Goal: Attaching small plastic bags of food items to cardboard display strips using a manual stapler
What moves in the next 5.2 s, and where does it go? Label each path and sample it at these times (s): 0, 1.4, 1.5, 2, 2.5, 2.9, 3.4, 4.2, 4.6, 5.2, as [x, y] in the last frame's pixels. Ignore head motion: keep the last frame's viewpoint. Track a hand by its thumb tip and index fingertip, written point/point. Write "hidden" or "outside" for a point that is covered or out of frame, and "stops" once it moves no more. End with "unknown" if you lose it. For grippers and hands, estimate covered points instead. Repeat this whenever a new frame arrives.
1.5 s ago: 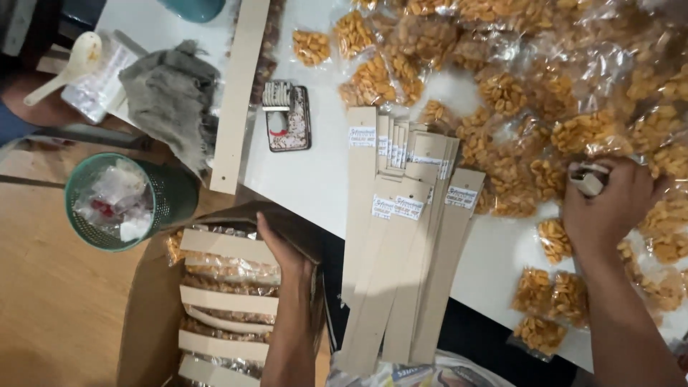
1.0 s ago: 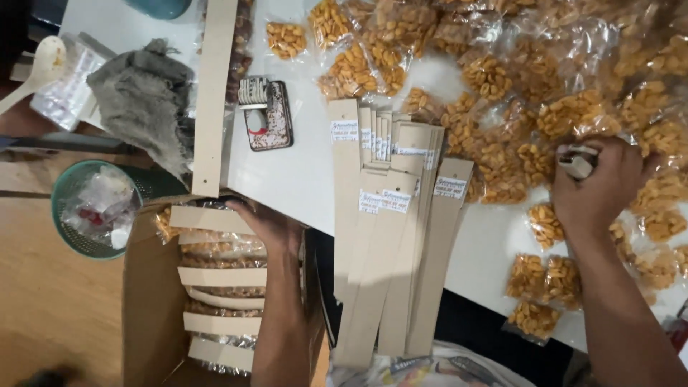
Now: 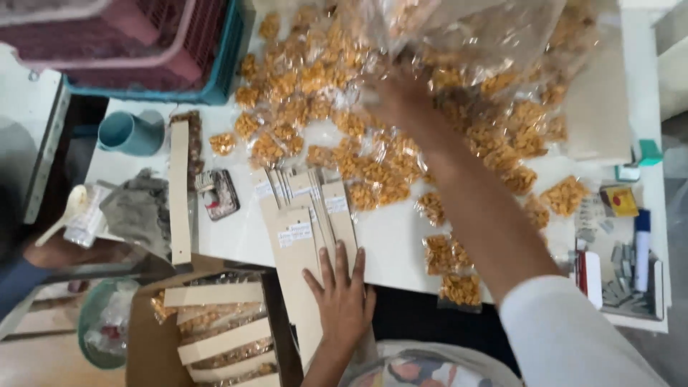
beige hand stapler: [371, 97] [491, 322] [469, 327] [396, 251] [397, 200] [383, 206] [386, 175] [392, 202] [359, 198] [346, 178]
labelled cardboard strip: [305, 263] [315, 273] [302, 266] [277, 208] [284, 128] [312, 114] [318, 123] [249, 137] [310, 129] [340, 131]
large clear plastic bag: [473, 38] hidden hidden [443, 75] [443, 75] [443, 75] [443, 75] [443, 75] [443, 75] hidden
small packet of orange snacks: hidden hidden hidden [390, 234] [382, 211] [361, 237] [364, 228] [337, 228] hidden hidden
small packet of orange snacks: hidden hidden hidden hidden hidden hidden hidden [376, 222] [345, 234] [351, 227]
left hand: [370, 285]/[362, 249] [297, 339]/[290, 344] [290, 336]/[287, 340] [310, 286]/[298, 275] [316, 229]/[318, 216] [336, 206]/[357, 206] [348, 208]/[354, 193] [317, 224]/[323, 219] [308, 207]/[340, 215] [340, 222]/[350, 219]
right hand: [369, 106]/[360, 76] [476, 311]/[488, 300] [468, 317]/[477, 312] [396, 241]/[395, 231] [402, 217]/[402, 191] [381, 218]/[380, 198] [359, 191]/[370, 180] [387, 217]/[401, 198] [352, 210]/[354, 191] [345, 151]/[330, 161]

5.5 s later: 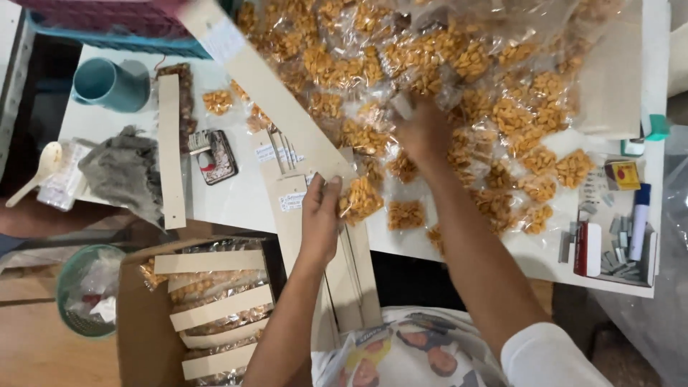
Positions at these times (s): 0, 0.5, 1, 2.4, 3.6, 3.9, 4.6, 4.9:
beige hand stapler: [401, 106] [375, 150] [353, 130] [373, 150] [443, 123] [426, 125] [372, 144] [388, 126]
labelled cardboard strip: [274, 99] [310, 104] [307, 109] [330, 122] [326, 116] [327, 122] [349, 129] [335, 131]
small packet of orange snacks: hidden [359, 197] [364, 198] [364, 217] hidden hidden hidden hidden
small packet of orange snacks: hidden hidden hidden hidden [418, 130] [383, 160] [375, 197] [371, 193]
left hand: [334, 185]/[338, 176] [330, 162]/[360, 169] [347, 186]/[368, 189] [346, 174]/[356, 171] [345, 176]/[346, 172] [344, 177]/[347, 170] [363, 183]/[365, 206] [353, 176]/[363, 184]
right hand: [384, 117]/[399, 106] [358, 164]/[369, 150] [358, 111]/[340, 138] [365, 168]/[372, 160] [410, 136]/[438, 139] [383, 150]/[387, 127] [356, 107]/[362, 117] [367, 139]/[381, 127]

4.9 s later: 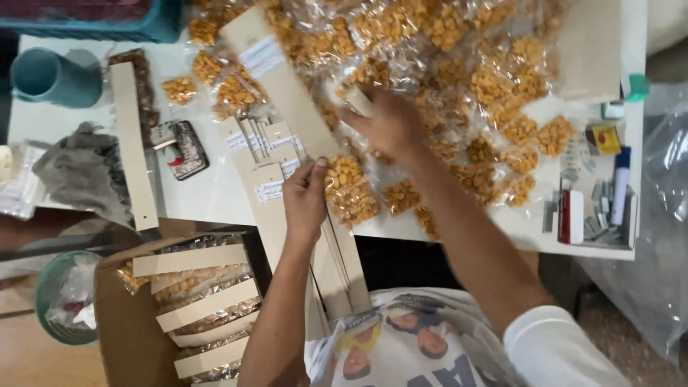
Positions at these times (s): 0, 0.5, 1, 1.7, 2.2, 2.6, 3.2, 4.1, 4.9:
beige hand stapler: [357, 101] [353, 123] [324, 116] [368, 114] [349, 120] [333, 93] [363, 123] [368, 177] [383, 122]
labelled cardboard strip: [299, 111] [303, 114] [301, 123] [282, 134] [300, 127] [307, 125] [282, 129] [292, 150] [331, 130]
small packet of orange snacks: hidden [335, 169] [335, 178] [320, 171] [331, 173] hidden hidden hidden hidden
small packet of orange snacks: hidden hidden hidden [344, 144] [353, 141] [328, 163] [319, 180] [310, 171] [346, 167]
left hand: [323, 158]/[335, 166] [296, 156]/[313, 160] [320, 165]/[337, 175] [287, 151]/[284, 148] [300, 156]/[302, 151] [308, 146]/[320, 166] [295, 163]/[294, 151] [286, 155]/[286, 157] [317, 144]/[323, 136]
right hand: [335, 117]/[350, 103] [334, 143]/[343, 131] [317, 84]/[303, 106] [347, 127]/[358, 113] [340, 150]/[336, 126] [310, 109]/[325, 110] [331, 142]/[339, 132] [352, 207]/[363, 199] [366, 136]/[368, 126]

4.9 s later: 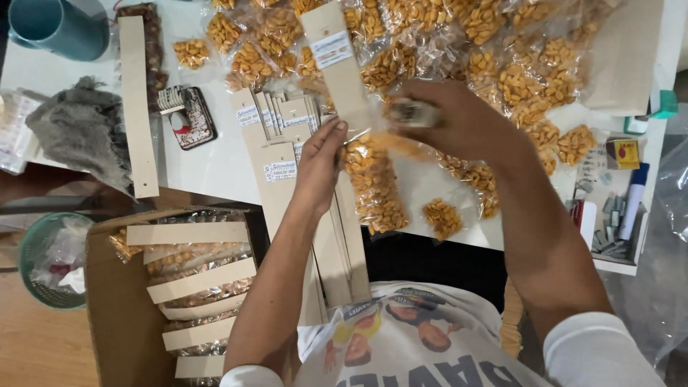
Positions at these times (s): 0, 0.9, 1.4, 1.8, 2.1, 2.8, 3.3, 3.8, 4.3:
beige hand stapler: [414, 113] [384, 86] [431, 62] [406, 89] [397, 76] [382, 85] [406, 82] [456, 51] [383, 69]
labelled cardboard strip: [355, 116] [380, 123] [354, 127] [371, 121] [378, 123] [351, 142] [351, 146] [362, 142] [372, 148]
small packet of orange snacks: [403, 145] [380, 152] [359, 143] [374, 147] hidden hidden hidden hidden hidden
small packet of orange snacks: hidden hidden hidden [408, 126] [389, 136] [352, 145] [351, 137] [362, 146] hidden
small packet of orange snacks: hidden hidden hidden hidden hidden hidden [377, 72] [382, 113] [368, 136]
left hand: [340, 128]/[345, 121] [359, 139]/[370, 149] [339, 127]/[338, 136] [348, 118]/[351, 105] [367, 118]/[356, 148] [322, 132]/[335, 134] [323, 121]/[320, 110] [337, 119]/[334, 104] [349, 114]/[352, 139]
right hand: [394, 126]/[397, 116] [395, 42]/[357, 68] [416, 74]/[421, 79] [381, 108]/[385, 105] [365, 96]/[388, 88] [377, 103]/[382, 75] [404, 77]/[396, 59] [414, 71]/[413, 68] [361, 85]/[373, 86]

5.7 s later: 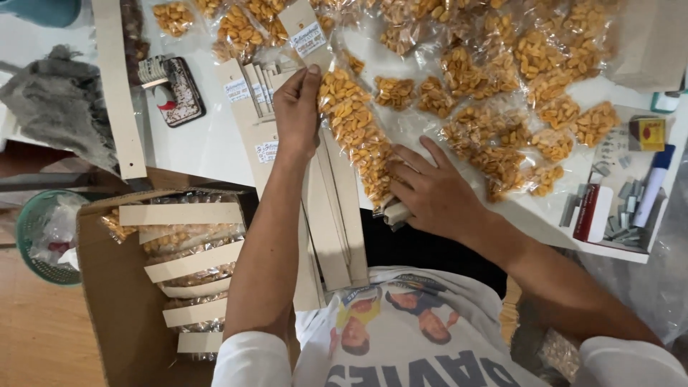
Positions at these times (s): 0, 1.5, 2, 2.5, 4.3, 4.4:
beige hand stapler: [394, 213] [420, 153] [415, 113] [455, 16] hidden outside
labelled cardboard strip: [344, 108] [74, 289] [181, 251] stops
small packet of orange snacks: [340, 91] [94, 280] hidden hidden hidden hidden
left hand: [316, 69]/[325, 87] [44, 315]/[63, 309] [253, 264]/[231, 236] [316, 248]/[295, 229] [310, 265]/[270, 242] [309, 266]/[271, 245]
right hand: [409, 210]/[398, 189] [430, 157]/[421, 143] [404, 113]/[410, 90] [455, 38]/outside unknown

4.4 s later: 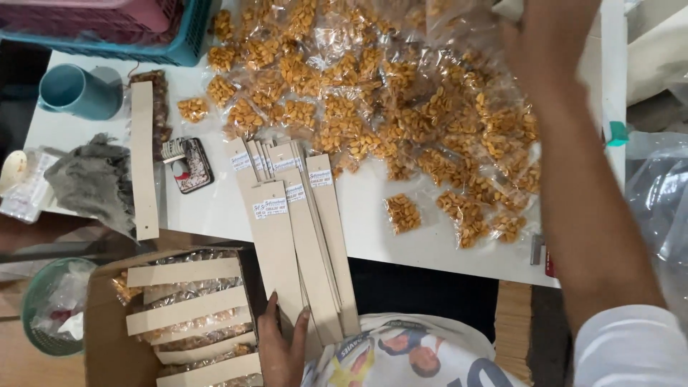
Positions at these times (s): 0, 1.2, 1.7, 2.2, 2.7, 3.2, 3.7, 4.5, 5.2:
beige hand stapler: [509, 9] [369, 148] [381, 163] [387, 181] [349, 174] [362, 148] [317, 156] [363, 161] [325, 150]
labelled cardboard strip: [282, 264] [248, 183] [231, 145] [230, 135] [295, 109] [293, 105] [283, 109] [283, 126] [274, 111]
large clear plastic bag: [478, 27] [485, 42] [485, 42] [485, 42] [485, 42] hidden hidden hidden hidden
small packet of orange snacks: hidden hidden hidden [374, 160] [323, 207] [328, 196] [317, 197] [329, 208] hidden
small packet of orange snacks: hidden hidden hidden hidden hidden hidden hidden [363, 184] [329, 200]
left hand: [306, 313]/[270, 295] [265, 261]/[263, 256] [274, 227]/[265, 213] [279, 215]/[262, 194] [295, 180]/[314, 172] [316, 176]/[321, 167] [309, 196]/[287, 180] [304, 188]/[309, 185] [317, 195]/[330, 202]
right hand: [494, 20]/outside [365, 149]/[357, 135] [380, 150]/[385, 144] [392, 174]/[389, 151] [326, 179]/[335, 172] [333, 164]/[335, 139] [324, 120]/[299, 133] [354, 181]/[346, 160] [331, 122]/[326, 151]

